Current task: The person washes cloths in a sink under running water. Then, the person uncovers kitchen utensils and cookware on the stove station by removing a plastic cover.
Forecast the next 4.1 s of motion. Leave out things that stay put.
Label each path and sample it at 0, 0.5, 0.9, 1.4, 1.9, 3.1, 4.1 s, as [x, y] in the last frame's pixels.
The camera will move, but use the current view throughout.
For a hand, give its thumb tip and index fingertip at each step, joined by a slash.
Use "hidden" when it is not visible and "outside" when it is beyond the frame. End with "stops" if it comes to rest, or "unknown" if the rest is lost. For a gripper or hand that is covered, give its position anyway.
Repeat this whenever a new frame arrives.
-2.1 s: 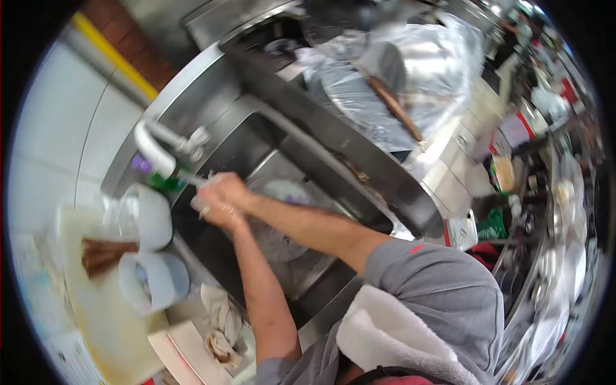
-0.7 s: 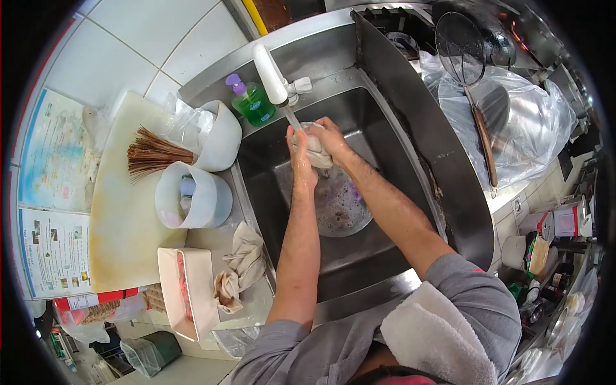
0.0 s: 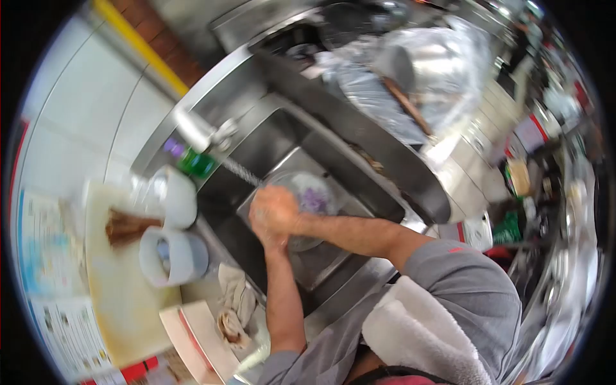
off-white cloth: [270, 212] [332, 250] [478, 259] [532, 169] [518, 112] [518, 82] hidden
left hand: [261, 208]/[269, 197] [310, 224]/[323, 214] [391, 254]/[394, 214] [518, 169]/[510, 159] [501, 142]/[491, 132] [481, 220]/[463, 213] [327, 331]/[316, 327]
right hand: [261, 216]/[260, 210] [308, 258]/[312, 255] [429, 227]/[425, 217] [519, 183]/[518, 153] [524, 112]/[519, 108] [492, 80]/[494, 73] [315, 207]/[301, 200]

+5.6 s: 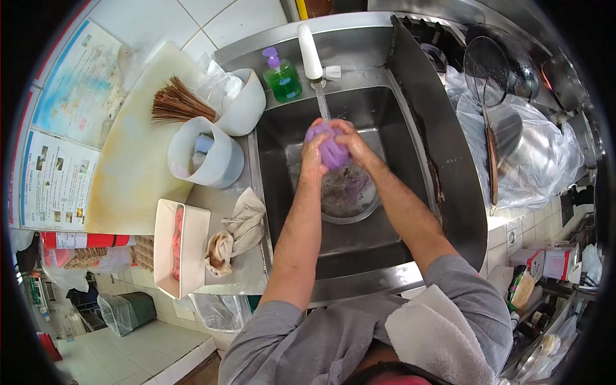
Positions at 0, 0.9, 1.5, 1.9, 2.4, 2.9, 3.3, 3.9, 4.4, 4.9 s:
purple cloth: [329, 146] [324, 168] [344, 159] [358, 135] [324, 139] [347, 143] [333, 140] [332, 139] [323, 127] [333, 139]
left hand: [327, 133]/[324, 122] [330, 178]/[321, 155] [340, 150]/[333, 130] [340, 121]/[343, 121] [293, 113]/[306, 116] [350, 131]/[344, 126] [348, 132]/[322, 121] [320, 121]/[330, 120] [361, 131]/[331, 107] [331, 127]/[328, 118]
right hand: [333, 142]/[327, 128] [346, 199]/[347, 193] [346, 124]/[350, 132] [385, 97]/[386, 95] [343, 127]/[329, 126] [357, 127]/[343, 130] [336, 126]/[328, 124] [340, 120]/[335, 118] [337, 120]/[326, 122] [329, 136]/[328, 124]

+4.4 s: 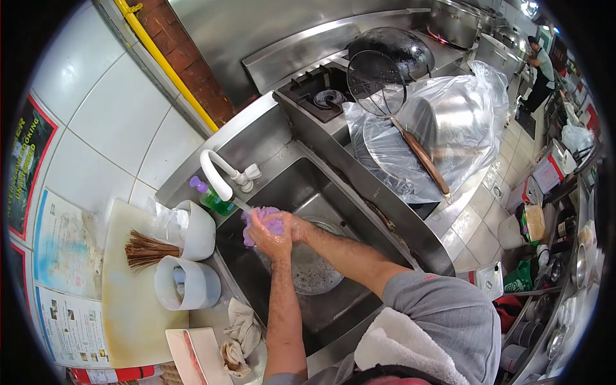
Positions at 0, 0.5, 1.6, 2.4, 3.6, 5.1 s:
purple cloth: [264, 224] [277, 228] [269, 238] [268, 223] [265, 214] [261, 237]
left hand: [288, 216]/[256, 210] [270, 221]/[265, 214] [245, 234]/[255, 221] [262, 218]/[258, 218] [265, 212]/[247, 218] [241, 241]/[244, 231]
right hand: [268, 216]/[261, 222] [271, 230]/[265, 221] [262, 226]/[259, 219] [269, 210]/[266, 211] [267, 201]/[260, 206] [253, 213]/[251, 214]

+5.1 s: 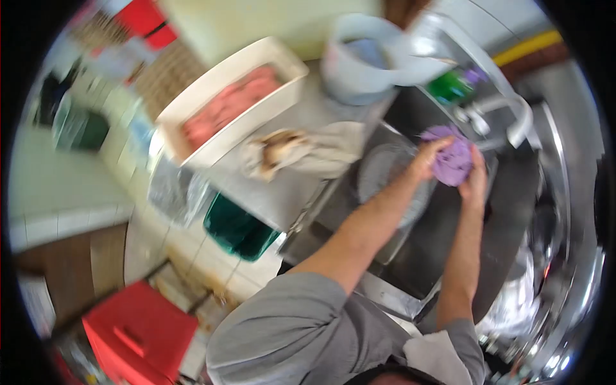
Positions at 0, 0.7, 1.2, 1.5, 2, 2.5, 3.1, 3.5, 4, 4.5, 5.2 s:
purple cloth: [450, 157] [467, 157] [467, 165] [465, 161] [467, 160] [465, 166] [461, 167] [461, 177] [456, 167] [461, 159] [471, 169]
left hand: [449, 138]/[455, 137] [471, 144]/[464, 141] [468, 152]/[472, 160] [478, 157]/[472, 135] [483, 158]/[476, 141] [454, 145]/[454, 143] [476, 154]/[474, 139] [477, 179]/[471, 158] [462, 143]/[462, 148] [478, 163]/[471, 143] [476, 156]/[479, 168]
right hand: [474, 148]/[466, 142] [471, 150]/[470, 144] [474, 155]/[474, 153] [479, 172]/[465, 168] [469, 150]/[465, 141] [479, 157]/[483, 158] [467, 180]/[467, 175] [472, 168]/[462, 156] [475, 162]/[469, 155] [466, 152]/[462, 146] [468, 158]/[473, 153]

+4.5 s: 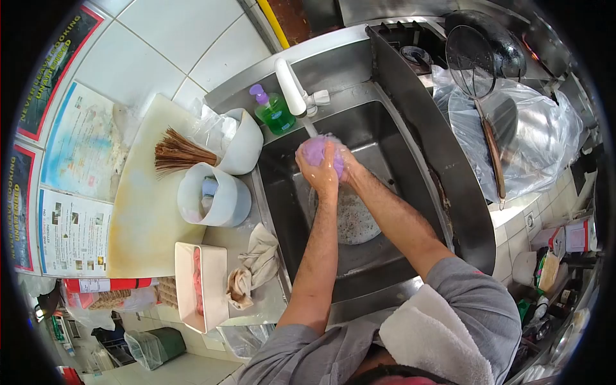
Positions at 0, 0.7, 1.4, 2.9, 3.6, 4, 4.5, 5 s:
purple cloth: [322, 156] [334, 152] [327, 144] [327, 158] [326, 156] [328, 160] [323, 162] [322, 157]
left hand: [327, 144]/[307, 142] [319, 145]/[338, 140] [330, 137]/[311, 133] [318, 145]/[310, 141] [319, 145]/[314, 143] [331, 141]/[320, 138] [289, 152]/[304, 136] [314, 147]/[318, 142]
right hand: [324, 142]/[317, 143] [322, 151]/[320, 142] [322, 133]/[319, 128] [318, 149]/[315, 143] [339, 138]/[335, 141] [336, 147]/[327, 147] [327, 143]/[318, 141] [321, 144]/[318, 141]

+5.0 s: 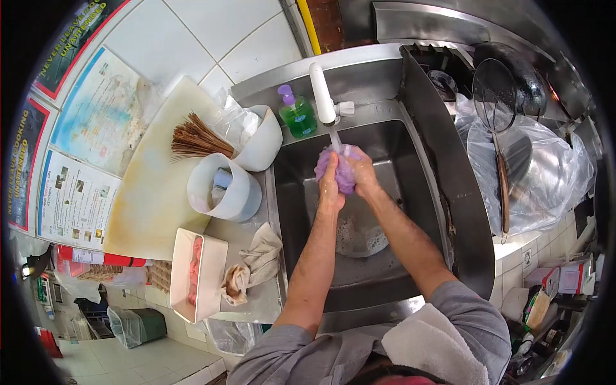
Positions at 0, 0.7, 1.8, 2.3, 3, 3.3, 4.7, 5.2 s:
left hand: [334, 157]/[338, 152] [325, 163]/[339, 155] [332, 155]/[341, 153] [353, 158]/[340, 151] [363, 161]/[341, 146] [334, 150]/[327, 146] [331, 162]/[332, 156] [350, 157]/[330, 144]
right hand: [341, 155]/[339, 151] [354, 149]/[354, 149] [337, 166]/[340, 154] [364, 154]/[353, 152] [362, 151]/[344, 153] [344, 152]/[341, 146] [342, 163]/[339, 154] [372, 148]/[353, 155]

